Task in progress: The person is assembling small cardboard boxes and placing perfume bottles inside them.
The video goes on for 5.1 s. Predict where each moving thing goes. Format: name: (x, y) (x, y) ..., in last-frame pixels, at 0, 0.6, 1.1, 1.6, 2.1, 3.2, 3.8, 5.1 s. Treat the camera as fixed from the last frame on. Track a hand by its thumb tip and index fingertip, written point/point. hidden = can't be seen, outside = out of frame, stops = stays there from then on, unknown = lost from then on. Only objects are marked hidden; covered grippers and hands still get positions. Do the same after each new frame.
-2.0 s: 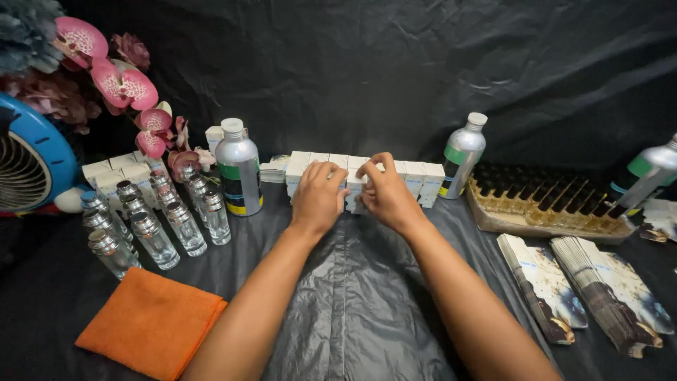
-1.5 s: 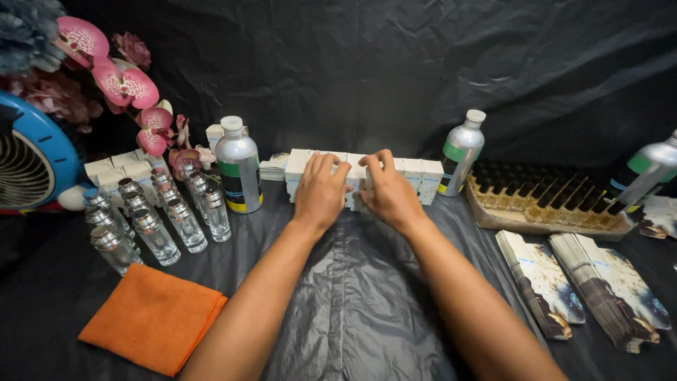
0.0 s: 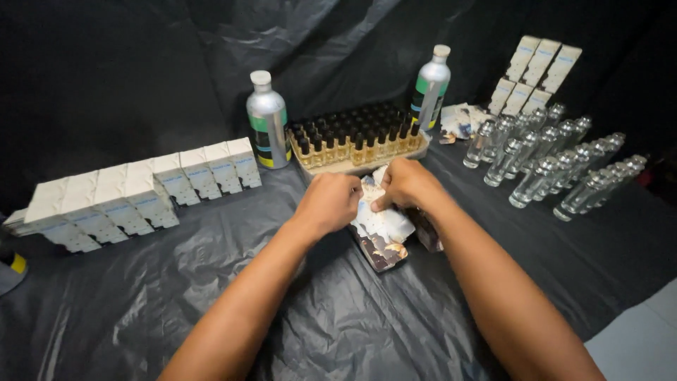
printed cardboard perfume box: (381, 217) (362, 176) (268, 186) (171, 198) (164, 198) (176, 204) (178, 206) (179, 243)
left hand: (358, 194)/(353, 199) (390, 168)/(356, 164) (294, 162)/(287, 153) (200, 165)/(197, 162) (186, 168)/(178, 160) (201, 172)/(194, 164) (205, 174)/(197, 165) (215, 217)/(208, 191)
right hand: (376, 210)/(385, 197) (361, 147)/(367, 137) (286, 157)/(291, 126) (231, 211)/(226, 176) (228, 200)/(231, 167) (224, 165)/(244, 136) (224, 158)/(247, 130) (226, 203)/(224, 153)

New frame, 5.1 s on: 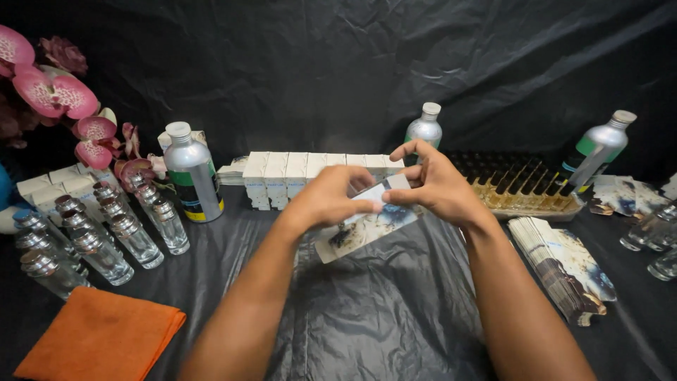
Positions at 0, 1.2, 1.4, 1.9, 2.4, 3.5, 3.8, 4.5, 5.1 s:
printed cardboard perfume box: (367, 220) (372, 193) (363, 186) (373, 193) (359, 184) (374, 188) (378, 190) (392, 210) (393, 211)
left hand: (377, 210)/(373, 187) (376, 168)/(373, 180) (363, 160)/(359, 173) (374, 167)/(372, 181) (360, 161)/(359, 173) (381, 177)/(373, 170) (389, 194)/(373, 173) (398, 227)/(391, 188) (401, 226)/(390, 191)
right hand: (386, 201)/(395, 160) (393, 165)/(415, 146) (380, 185)/(398, 162) (390, 168)/(413, 149) (375, 199)/(387, 172) (387, 185)/(382, 185) (388, 184)/(385, 182) (395, 156)/(393, 159) (403, 166)/(395, 161)

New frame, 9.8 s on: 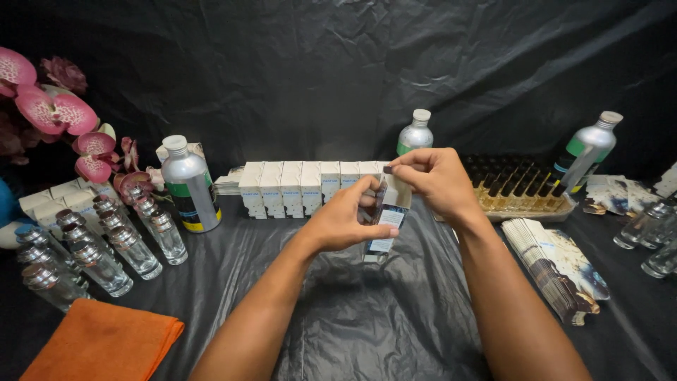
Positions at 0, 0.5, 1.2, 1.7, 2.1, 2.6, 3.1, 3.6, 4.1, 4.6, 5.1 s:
printed cardboard perfume box: (386, 215) (387, 215) (386, 215) (388, 216) (387, 215) (387, 213) (383, 211) (380, 213) (376, 215) (376, 212) (396, 198)
left hand: (396, 233)/(386, 199) (396, 234)/(388, 199) (396, 233)/(386, 198) (397, 235)/(388, 199) (396, 235)/(386, 199) (396, 233)/(388, 198) (388, 223)/(369, 164) (389, 220)/(385, 184) (384, 219)/(368, 181) (389, 212)/(375, 179) (385, 220)/(379, 177)
right hand: (396, 170)/(389, 164) (389, 172)/(387, 169) (401, 175)/(390, 170) (393, 172)/(389, 168) (394, 174)/(390, 170) (395, 169)/(391, 164) (394, 177)/(395, 166) (397, 159)/(393, 158) (388, 184)/(389, 178) (387, 192)/(389, 177) (407, 207)/(417, 158)

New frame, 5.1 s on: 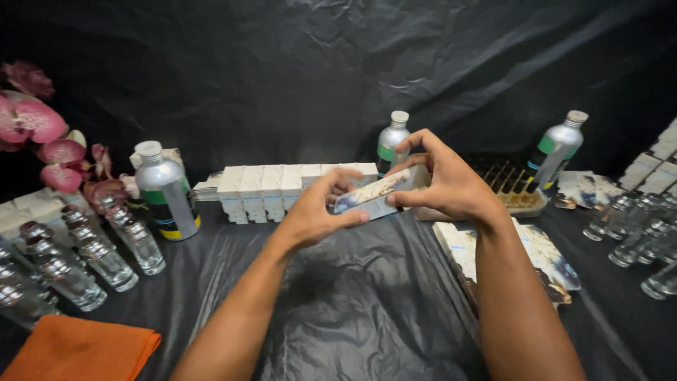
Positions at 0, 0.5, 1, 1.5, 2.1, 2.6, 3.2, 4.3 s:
printed cardboard perfume box: (378, 197) (427, 216) (436, 218) (433, 217) (384, 221) (352, 228) (345, 227) (342, 228)
small amber perfume bottle with black cap: hidden hidden (470, 197) (474, 185) (404, 184) hidden hidden hidden
left hand: (367, 219)/(360, 176) (429, 233)/(419, 206) (441, 235)/(432, 208) (438, 233)/(428, 206) (389, 238)/(378, 210) (357, 243)/(345, 219) (351, 237)/(332, 201) (349, 239)/(339, 199)
right hand: (389, 205)/(397, 156) (459, 181)/(459, 165) (481, 194)/(470, 182) (482, 171)/(484, 165) (413, 176)/(413, 163) (350, 215)/(347, 212) (361, 187)/(362, 175) (349, 203)/(352, 181)

